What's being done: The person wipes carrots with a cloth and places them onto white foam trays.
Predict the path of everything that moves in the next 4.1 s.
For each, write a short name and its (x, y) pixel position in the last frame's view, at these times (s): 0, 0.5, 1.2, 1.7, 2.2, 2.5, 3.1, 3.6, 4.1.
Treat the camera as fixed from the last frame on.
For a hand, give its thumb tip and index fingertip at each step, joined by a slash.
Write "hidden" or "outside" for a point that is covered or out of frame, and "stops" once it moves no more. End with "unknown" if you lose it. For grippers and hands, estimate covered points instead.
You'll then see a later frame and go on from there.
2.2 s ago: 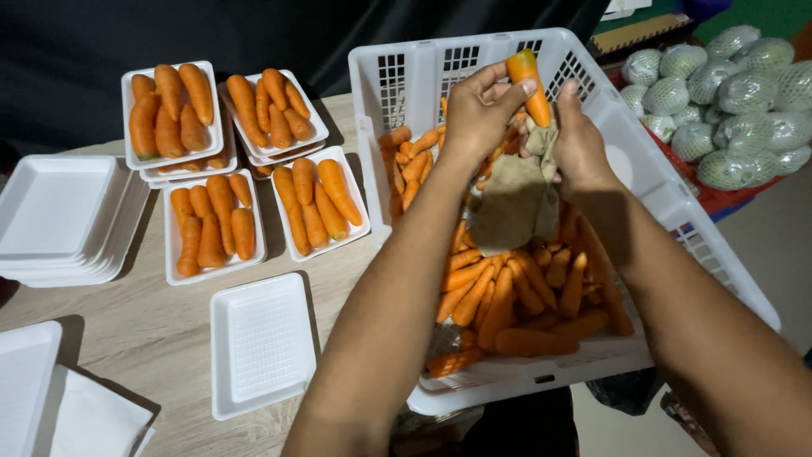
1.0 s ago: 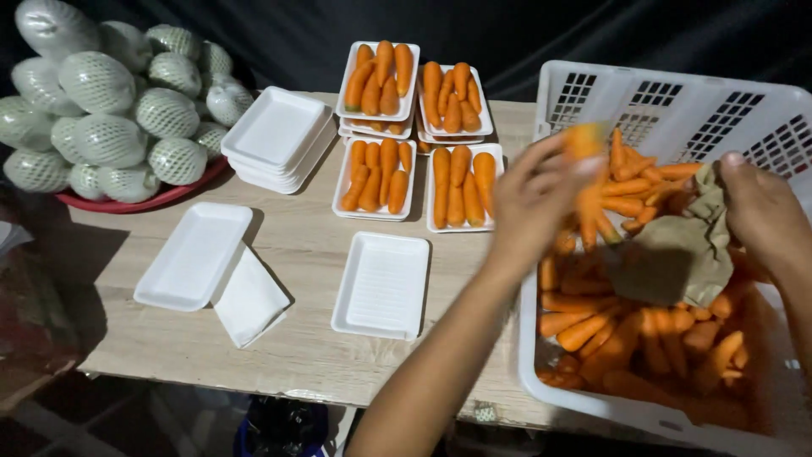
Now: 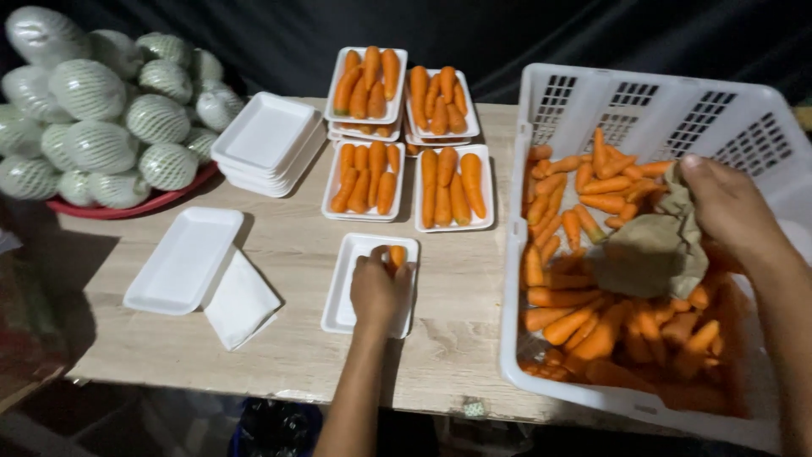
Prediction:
beige cloth: (653, 250) (662, 245) (676, 249) (675, 247) (666, 254) (678, 256) (672, 254) (671, 263) (679, 260)
tapered carrot: hidden hidden hidden (698, 180) (677, 183) (706, 197) (686, 182) (696, 202) (715, 199)
left hand: (410, 262)/(387, 250) (662, 142)/(659, 118) (634, 228)/(624, 223) (697, 194)/(685, 180) (681, 200)/(678, 183) (736, 231)/(707, 208) (698, 202)/(685, 190) (686, 230)/(689, 216) (681, 205)/(696, 195)
right hand: (687, 157)/(670, 177) (720, 150)/(712, 184) (717, 154)/(700, 174) (751, 148)/(735, 153) (697, 153)/(710, 140) (726, 162)/(721, 172) (727, 152)/(715, 135) (731, 170)/(708, 178) (724, 179)/(713, 192)

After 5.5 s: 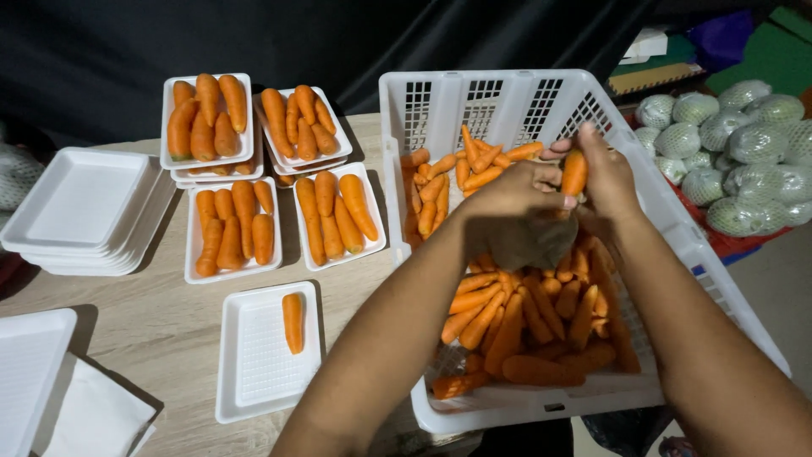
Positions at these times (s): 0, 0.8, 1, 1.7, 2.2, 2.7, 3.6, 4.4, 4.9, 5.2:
tapered carrot: (574, 175) (581, 177) (575, 169) (564, 174) (572, 168) (558, 166) (532, 152) (536, 164) (541, 164) (546, 173)
left hand: (578, 203)/(577, 191) (582, 203)/(583, 187) (579, 181)/(574, 175) (567, 199)/(563, 179) (573, 188)/(561, 173) (555, 181)/(556, 179) (547, 157)/(524, 174) (550, 166)/(532, 161) (553, 167)/(549, 154) (553, 173)/(555, 157)
right hand: (591, 124)/(557, 147) (613, 132)/(578, 155) (619, 129)/(580, 144) (595, 126)/(560, 151) (614, 123)/(574, 154) (550, 143)/(566, 131) (519, 184)/(538, 137) (513, 194)/(533, 148) (517, 189)/(531, 155) (511, 188)/(517, 159)

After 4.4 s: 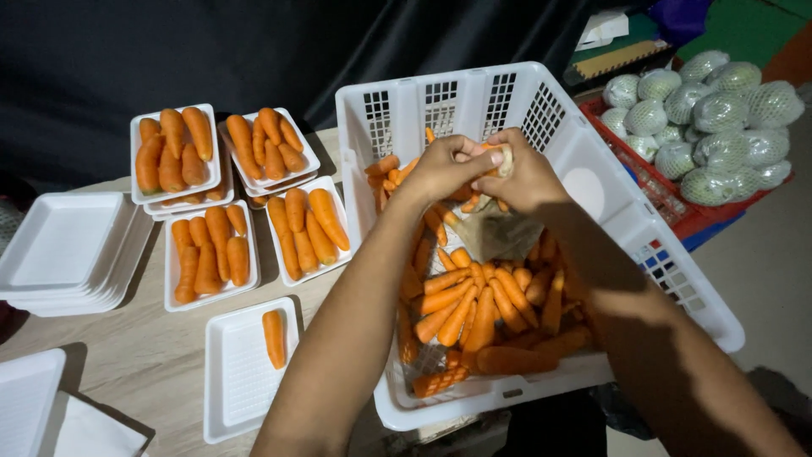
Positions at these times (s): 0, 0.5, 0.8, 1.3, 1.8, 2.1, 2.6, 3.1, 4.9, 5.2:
tapered carrot: (490, 160) (493, 160) (498, 168) (483, 167) (456, 151) (445, 147) (379, 206) (237, 331) (259, 343) (259, 343)
left hand: (499, 160)/(486, 157) (502, 161)/(498, 149) (504, 166)/(506, 151) (488, 143)/(490, 146) (439, 122)/(444, 144) (431, 116)/(435, 115) (371, 172)/(382, 160) (240, 337)/(226, 314) (481, 187)/(480, 199) (497, 183)/(497, 165)
right hand: (472, 191)/(487, 145) (475, 186)/(485, 151) (466, 186)/(470, 157) (466, 177)/(460, 171) (469, 184)/(472, 188) (467, 205)/(470, 205) (466, 206)/(475, 204) (470, 211)/(475, 209) (506, 146)/(506, 147) (499, 144)/(495, 127)

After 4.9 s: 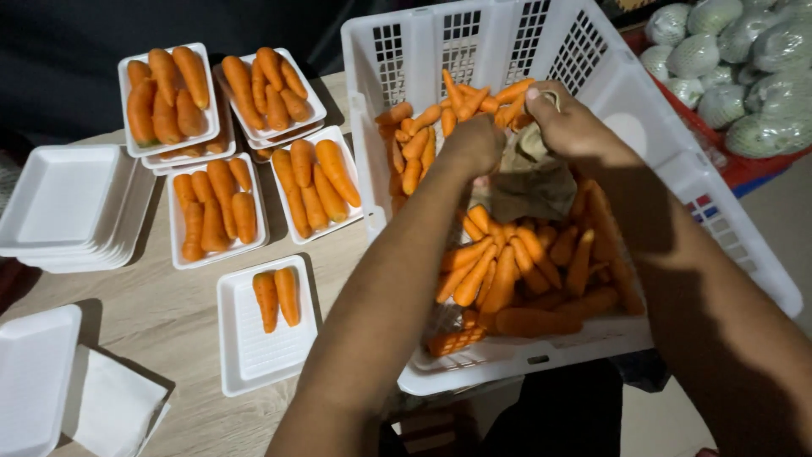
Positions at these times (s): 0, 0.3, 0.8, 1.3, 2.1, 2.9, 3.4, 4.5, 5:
slim carrot: (506, 118) (506, 125) (530, 124) (562, 127) (512, 123) (526, 122) (488, 114) (514, 100) (531, 102)
left hand: (499, 138)/(497, 152) (517, 133)/(518, 113) (544, 138)/(553, 117) (564, 154)/(564, 113) (526, 137)/(524, 124) (515, 120)/(515, 107) (501, 110)/(491, 116) (517, 78)/(503, 107) (524, 96)/(531, 74)
right hand: (530, 89)/(529, 91) (523, 85)/(519, 67) (558, 75)/(561, 67) (605, 50)/(589, 83) (524, 96)/(530, 65) (549, 91)/(543, 107) (484, 153)/(492, 126) (526, 82)/(529, 121) (549, 82)/(541, 103)

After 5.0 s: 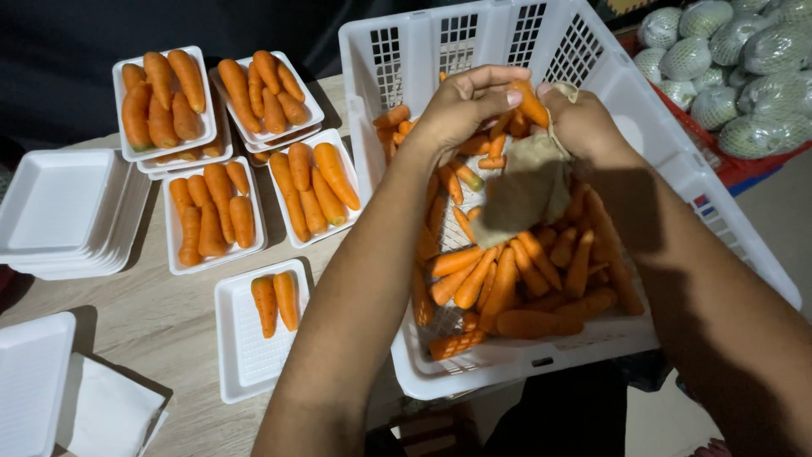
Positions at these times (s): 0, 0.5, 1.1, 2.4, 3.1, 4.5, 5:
beige cloth: (525, 185) (519, 185) (517, 190) (522, 189) (529, 186) (543, 198) (539, 199)
slim carrot: (529, 103) (508, 95) (498, 119) (537, 121) (538, 88) (280, 285) (243, 305)
left hand: (522, 96)/(528, 75) (531, 102)/(512, 102) (510, 137)/(485, 133) (537, 122)/(532, 125) (554, 107)/(552, 76) (264, 275)/(269, 255) (248, 318)/(229, 308)
right hand: (545, 83)/(538, 104) (536, 80)/(532, 102) (516, 87)/(506, 107) (552, 73)/(534, 108) (541, 94)/(547, 120) (518, 122)/(543, 158) unknown

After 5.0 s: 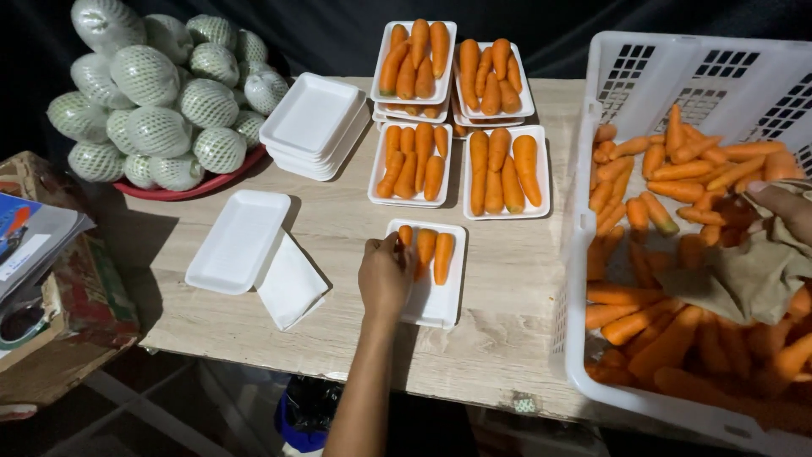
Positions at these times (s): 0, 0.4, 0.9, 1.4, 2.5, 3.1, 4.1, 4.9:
beige cloth: (740, 264) (738, 264) (735, 263) (731, 259) (754, 240) (725, 247) (732, 252) (746, 256)
small carrot: hidden hidden hidden hidden (760, 172) (776, 166) (772, 170) outside
left hand: (406, 251)/(393, 237) (409, 252)/(400, 245) (502, 191)/(494, 169) (730, 176)/(732, 173) (756, 173)/(735, 171) (789, 180)/outside (776, 184)/(795, 176) (796, 213)/outside

